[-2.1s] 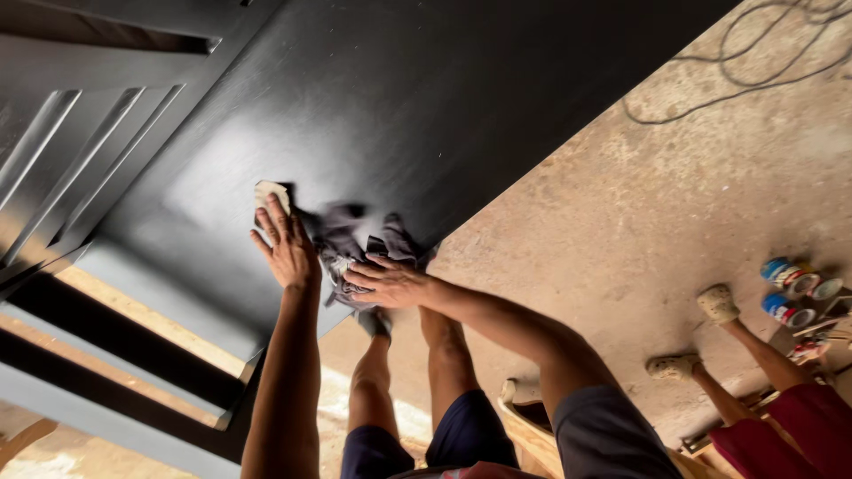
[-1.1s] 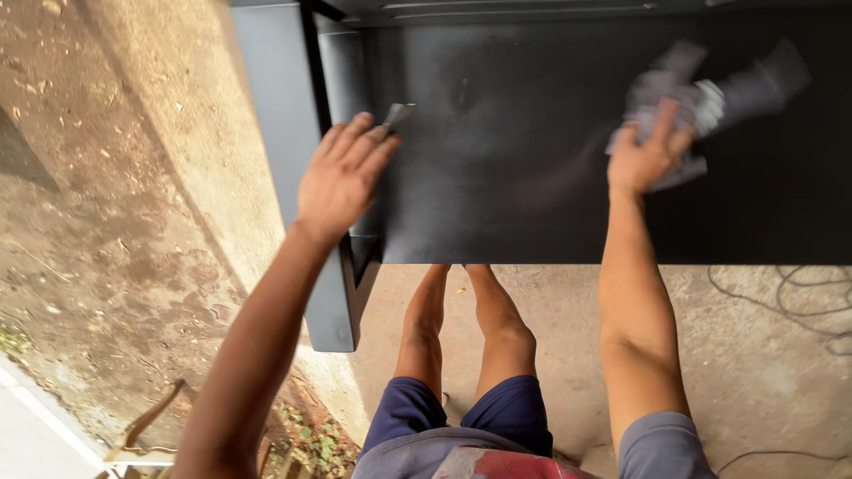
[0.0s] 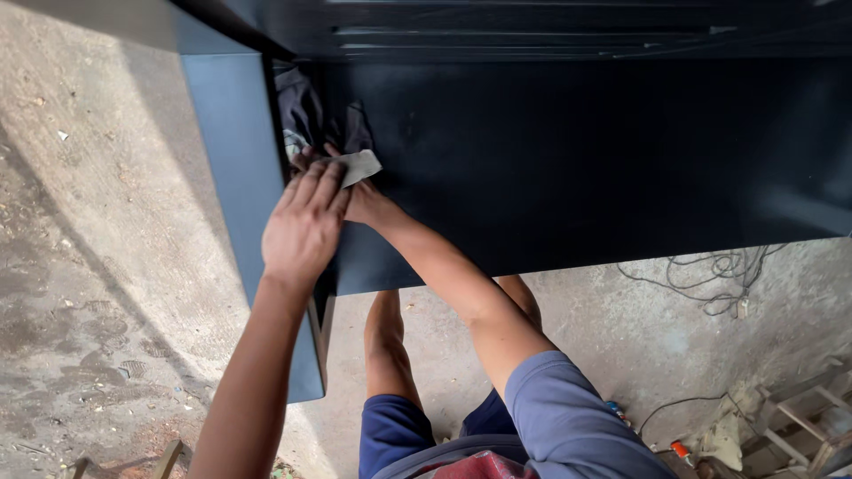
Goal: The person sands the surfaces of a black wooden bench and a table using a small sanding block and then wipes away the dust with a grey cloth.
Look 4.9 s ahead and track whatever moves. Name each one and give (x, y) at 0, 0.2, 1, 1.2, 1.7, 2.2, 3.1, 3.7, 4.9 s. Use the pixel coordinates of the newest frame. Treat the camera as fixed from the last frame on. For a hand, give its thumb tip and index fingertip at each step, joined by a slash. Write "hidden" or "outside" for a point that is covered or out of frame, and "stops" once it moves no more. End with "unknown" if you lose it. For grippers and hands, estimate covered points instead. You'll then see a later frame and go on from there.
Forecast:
small folded sandpaper piece: (354, 168) (353, 147) (528, 122) (517, 111) (523, 116) (499, 183) (679, 118) (688, 109) (674, 117)
grey cloth: (317, 117) (428, 107) (770, 165) (833, 230) (719, 216) (618, 187) (783, 131) outside hidden
left hand: (337, 203)/(342, 177) (351, 184)/(357, 160) (534, 195)/(528, 140) (521, 186)/(525, 134) (525, 196)/(523, 135) (536, 212)/(509, 188) (687, 181)/(680, 143) (683, 186)/(687, 124) (679, 191)/(671, 132)
right hand: (312, 197)/(298, 164) (441, 152)/(429, 126) (718, 178)/(741, 157) (794, 221)/(814, 210) (740, 226)/(759, 211) (587, 220)/(587, 200) unknown

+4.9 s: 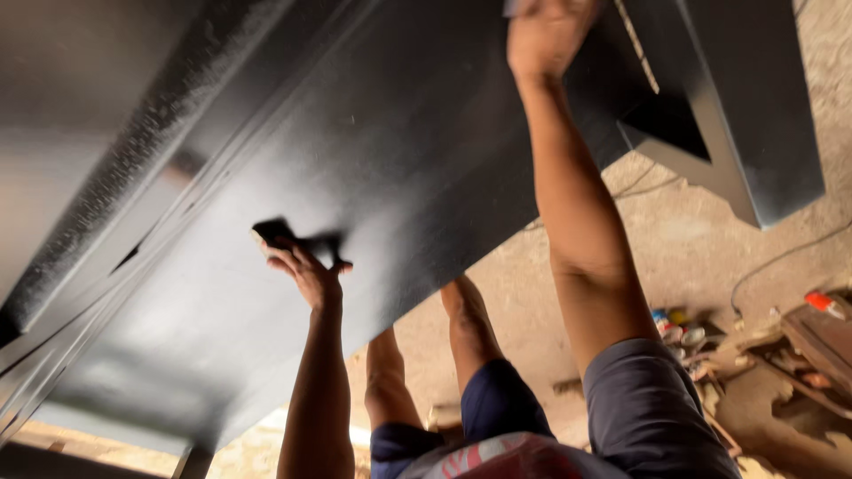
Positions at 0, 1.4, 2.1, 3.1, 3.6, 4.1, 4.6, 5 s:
small folded sandpaper piece: (261, 239) (257, 231) (259, 236) (265, 238) (271, 234) (267, 294) (243, 396) (273, 415)
grey cloth: hidden (573, 108) (589, 156) (546, 152) (571, 34) (312, 109) (477, 123) (156, 386)
left hand: (353, 266)/(280, 243) (350, 262)/(277, 236) (353, 261)/(282, 236) (352, 260)/(280, 238) (349, 267)/(290, 240) (332, 283)/(267, 287) (281, 383)/(245, 394) (287, 423)/(280, 415)

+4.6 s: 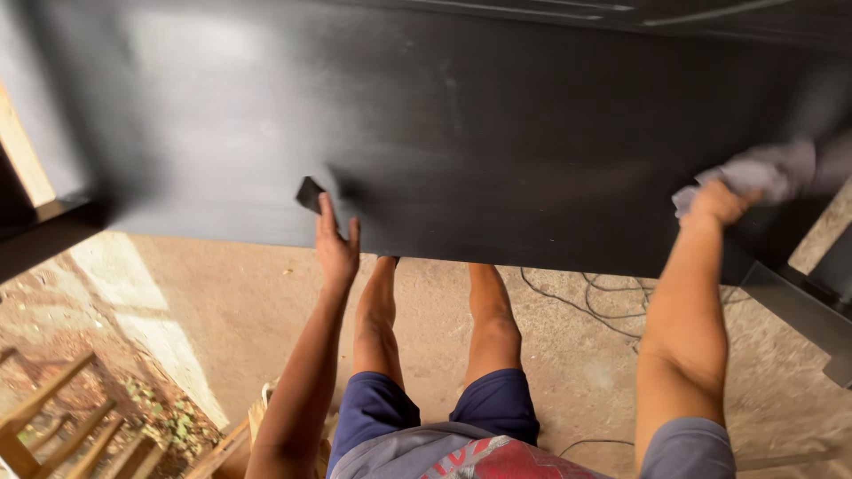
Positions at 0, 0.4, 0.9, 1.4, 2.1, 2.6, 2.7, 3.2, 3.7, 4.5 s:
small folded sandpaper piece: (310, 194) (297, 240) (202, 233) (244, 195) (409, 206) (498, 199) (523, 206) (547, 263) (586, 310) (478, 343)
grey cloth: (745, 180) (237, 94) (604, 163) (301, 219) (576, 271) (733, 261) (731, 286) (645, 210) (623, 239) (538, 321)
left hand: (354, 218)/(318, 193) (305, 259)/(304, 247) (235, 258)/(218, 233) (278, 233)/(261, 196) (421, 236)/(418, 204) (481, 219)/(499, 192) (506, 222)/(524, 207) (555, 221)/(536, 247) (621, 274)/(602, 250) (512, 282)/(525, 279)
right hand: (712, 157)/(767, 151) (308, 136)/(286, 113) (558, 175)/(587, 155) (299, 225)/(306, 219) (549, 273)/(564, 261) (681, 273)/(704, 260) (681, 314)/(700, 306) (655, 258)/(656, 248) (612, 310)/(637, 289) (618, 330)/(559, 268)

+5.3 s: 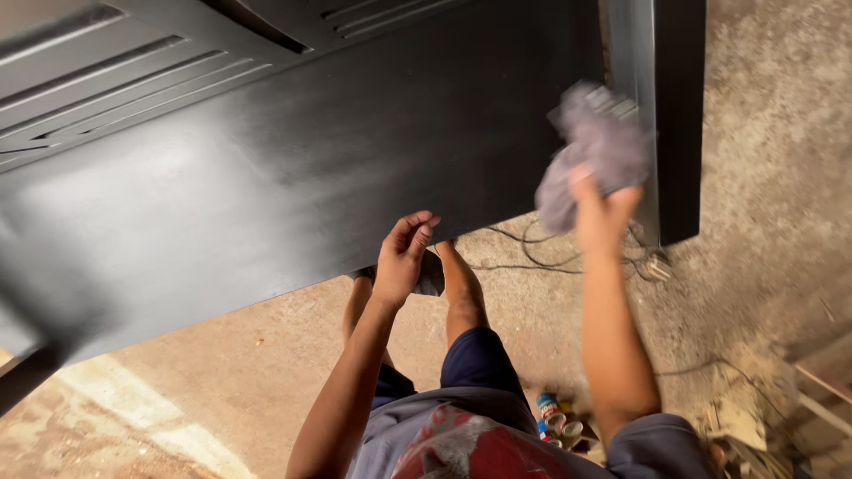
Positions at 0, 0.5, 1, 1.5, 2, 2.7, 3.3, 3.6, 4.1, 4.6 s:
small folded sandpaper piece: (429, 274) (450, 265) (467, 251) (423, 277) (295, 400) (253, 470) outside outside outside outside
grey cloth: (594, 153) (580, 24) (617, 43) (608, 326) (568, 279) (447, 333) (282, 360) (117, 355) outside outside
left hand: (427, 227)/(431, 215) (449, 218)/(448, 211) (473, 204)/(467, 197) (431, 234)/(429, 232) (294, 377)/(267, 368) (245, 478)/(226, 462) (177, 473)/(166, 468) outside outside/(6, 464) outside
right hand: (578, 177)/(602, 139) (585, 20)/outside (622, 12)/outside (619, 302)/(616, 307) (548, 271)/(566, 261) (416, 339)/(443, 299) (245, 370)/(276, 322) (86, 365)/(97, 324) outside outside

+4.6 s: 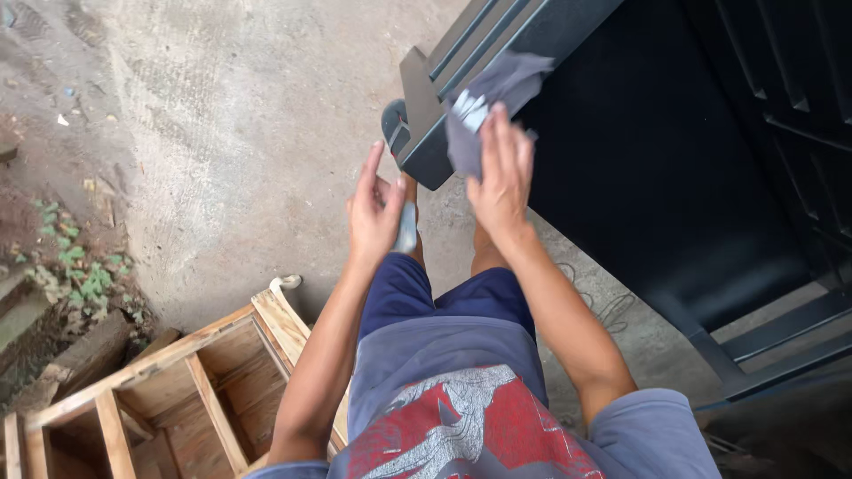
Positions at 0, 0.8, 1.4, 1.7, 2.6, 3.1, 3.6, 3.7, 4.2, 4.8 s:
small folded sandpaper piece: (405, 228) (402, 216) (442, 111) (465, 49) (486, 40) (481, 46) (474, 64) (474, 49) (475, 51) (455, 47)
grey cloth: (487, 106) outside (556, 165) (693, 3) (682, 20) (571, 47) (514, 13) (481, 44) (478, 57) (486, 146)
left hand: (408, 193)/(382, 153) (416, 176)/(406, 129) (502, 103)/(537, 17) (505, 58)/outside (510, 52)/outside (502, 69)/outside (491, 80)/outside (492, 76)/outside (492, 74)/outside (479, 69)/outside
right hand: (481, 169)/(495, 115) outside (563, 172)/(557, 154) (703, 15)/outside (700, 23)/outside (588, 41)/(573, 23) (497, 12)/outside (473, 47)/(475, 36) (484, 41)/(486, 33) (492, 151)/(476, 131)

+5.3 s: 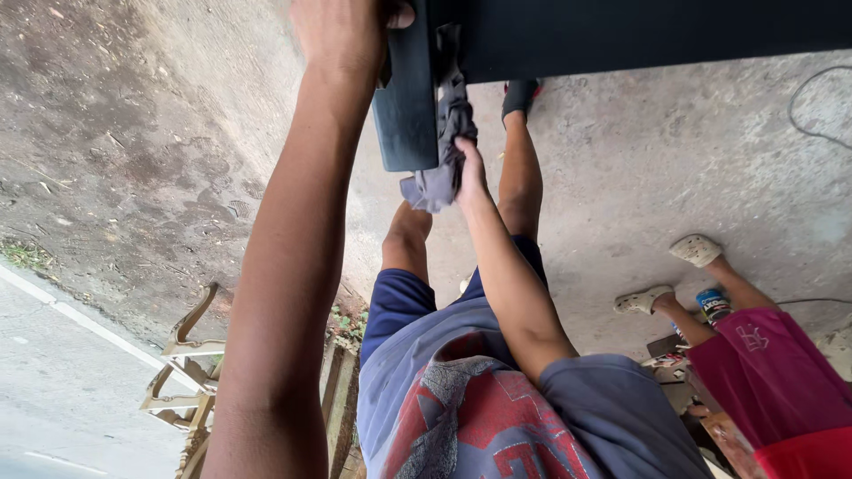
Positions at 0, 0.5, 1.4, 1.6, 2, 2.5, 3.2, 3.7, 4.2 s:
small folded sandpaper piece: (383, 69) (356, 192) (324, 329) (378, 340) (394, 420) (469, 443) (572, 245) (476, 44) outside
grey cloth: (443, 149) (407, 217) (543, 325) (536, 351) (442, 418) (547, 437) hidden hidden hidden
right hand: (454, 142)/(437, 134) (432, 216)/(419, 204) (535, 336)/(555, 312) (531, 364)/(551, 335) (434, 451)/(462, 414) outside/(571, 382) unknown

